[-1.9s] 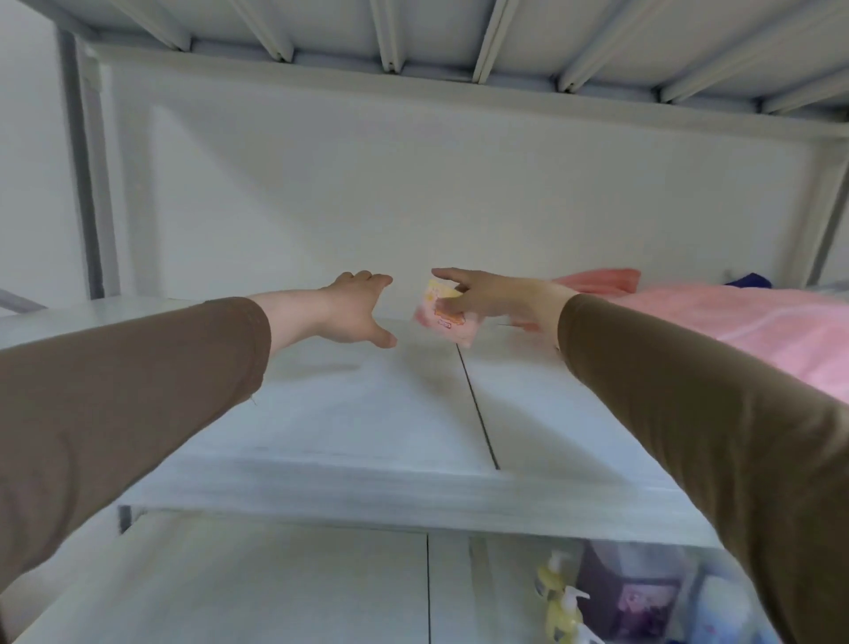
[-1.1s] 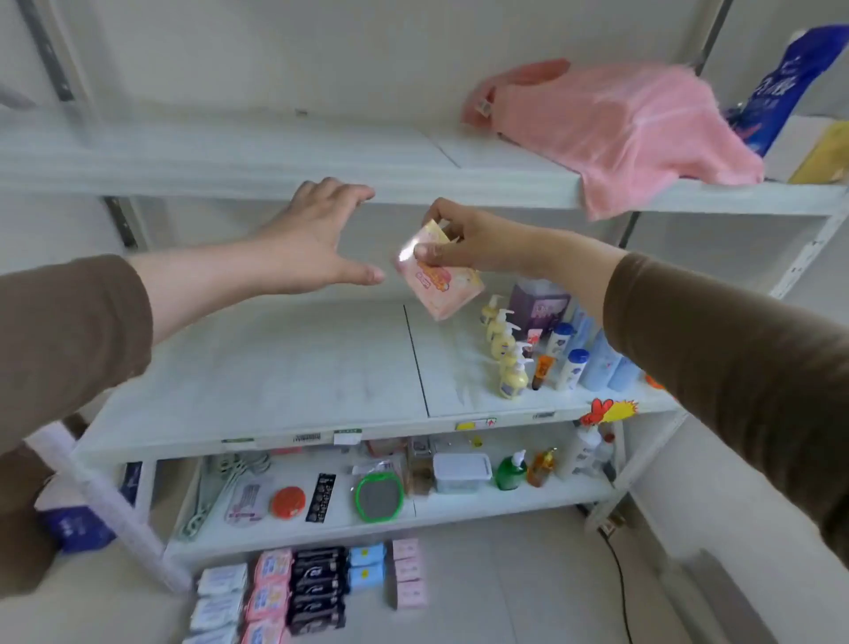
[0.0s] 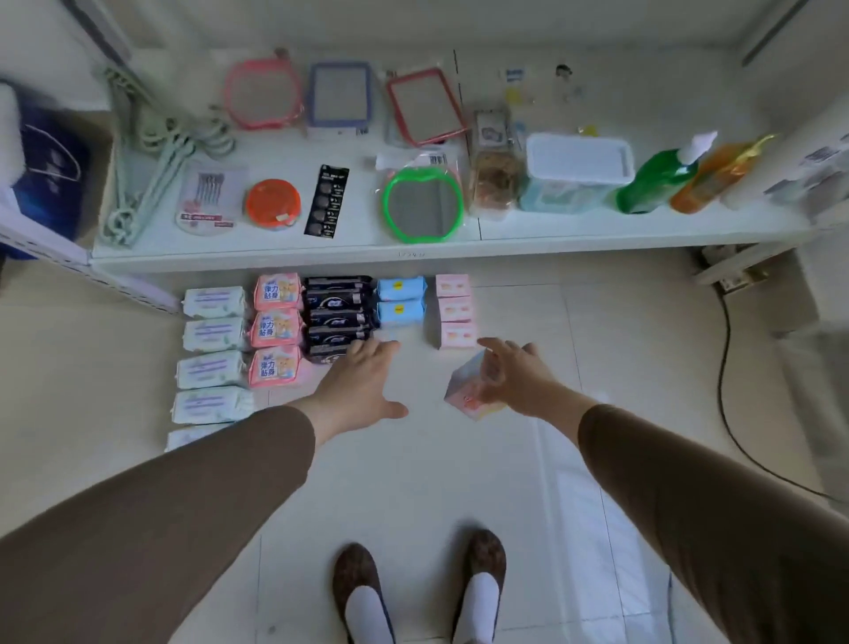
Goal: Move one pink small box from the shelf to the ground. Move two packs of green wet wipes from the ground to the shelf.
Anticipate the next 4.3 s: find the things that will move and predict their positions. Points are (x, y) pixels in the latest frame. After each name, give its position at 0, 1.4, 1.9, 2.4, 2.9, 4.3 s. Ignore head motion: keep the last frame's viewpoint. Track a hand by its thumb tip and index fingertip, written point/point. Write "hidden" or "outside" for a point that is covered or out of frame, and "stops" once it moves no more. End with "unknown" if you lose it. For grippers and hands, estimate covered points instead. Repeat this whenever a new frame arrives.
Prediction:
small pink box: (475, 386) (460, 356) stops
left hand: (412, 407)/(397, 341) (431, 385)/(432, 353) (416, 395)/(414, 362) (316, 451)/(297, 397) (152, 512)/(140, 447) (176, 420)/(177, 392)
right hand: (475, 395)/(481, 341) (480, 370)/(476, 345) (459, 380)/(462, 346) (385, 416)/(378, 376) (235, 452)/(230, 406) (213, 471)/(219, 433)

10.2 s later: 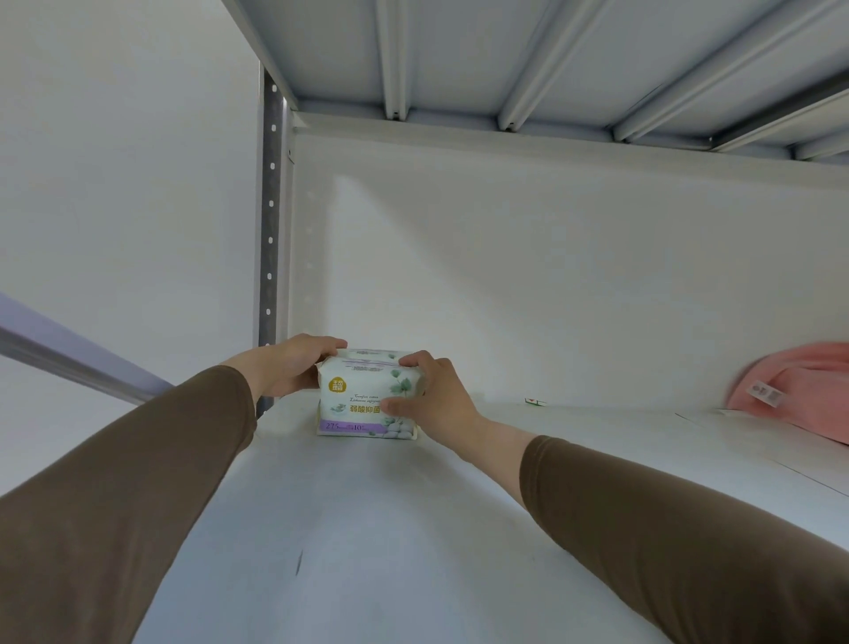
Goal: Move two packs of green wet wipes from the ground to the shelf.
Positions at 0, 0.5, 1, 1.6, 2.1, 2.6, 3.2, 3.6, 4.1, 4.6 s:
left hand: (334, 356)/(348, 351) (351, 333)/(337, 337) (373, 364)/(349, 322) outside/(314, 534) unknown
right hand: (382, 405)/(401, 365) (395, 396)/(423, 350) (457, 403)/(477, 362) outside/(513, 556) unknown

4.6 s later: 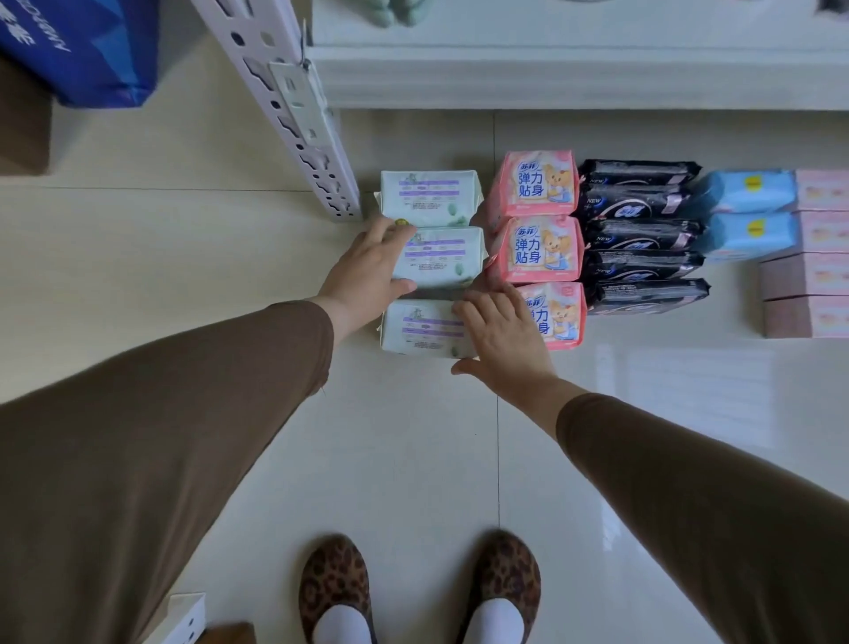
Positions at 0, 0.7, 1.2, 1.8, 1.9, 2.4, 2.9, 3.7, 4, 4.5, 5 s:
green wet wipes pack: (427, 328) (429, 372) hidden hidden hidden hidden hidden hidden hidden hidden hidden
green wet wipes pack: (438, 256) (407, 272) hidden hidden hidden hidden hidden hidden hidden hidden hidden
left hand: (412, 283)/(410, 231) (383, 301)/(374, 243) unknown
right hand: (454, 370)/(464, 312) (464, 397)/(468, 338) unknown

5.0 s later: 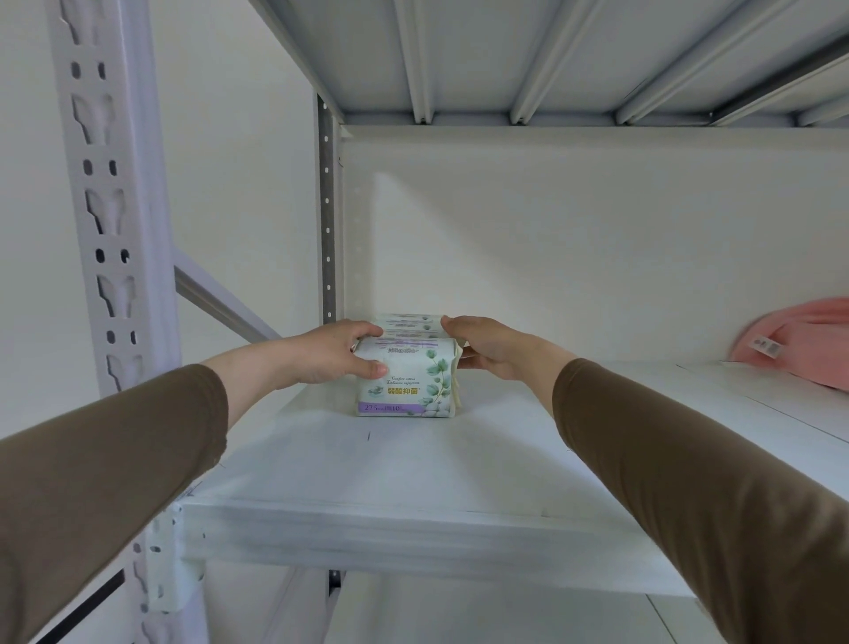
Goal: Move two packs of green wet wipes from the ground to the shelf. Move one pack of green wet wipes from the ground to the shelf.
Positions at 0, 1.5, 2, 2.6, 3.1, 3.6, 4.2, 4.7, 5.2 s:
green wet wipes pack: (406, 377) (403, 344) stops
left hand: (388, 372)/(384, 330) outside outside outside outside outside outside outside outside
right hand: (441, 322)/(432, 334) outside outside outside outside outside outside outside outside

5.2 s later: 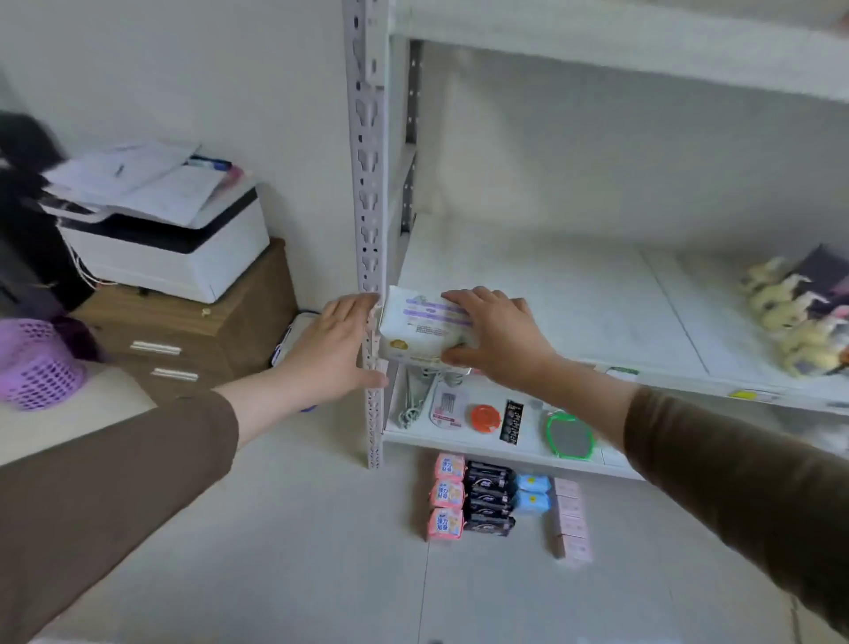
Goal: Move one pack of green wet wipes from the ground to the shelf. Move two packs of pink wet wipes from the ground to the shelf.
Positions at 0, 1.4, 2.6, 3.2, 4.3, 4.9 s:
green wet wipes pack: (427, 329) outside outside outside hidden hidden
left hand: (392, 382)/(376, 293) outside outside (554, 61)/outside (445, 495)/(444, 450) (425, 523)/(422, 493)
right hand: (441, 353)/(445, 293) outside outside (617, 43)/outside (499, 491)/(499, 462) (457, 535)/(468, 503)

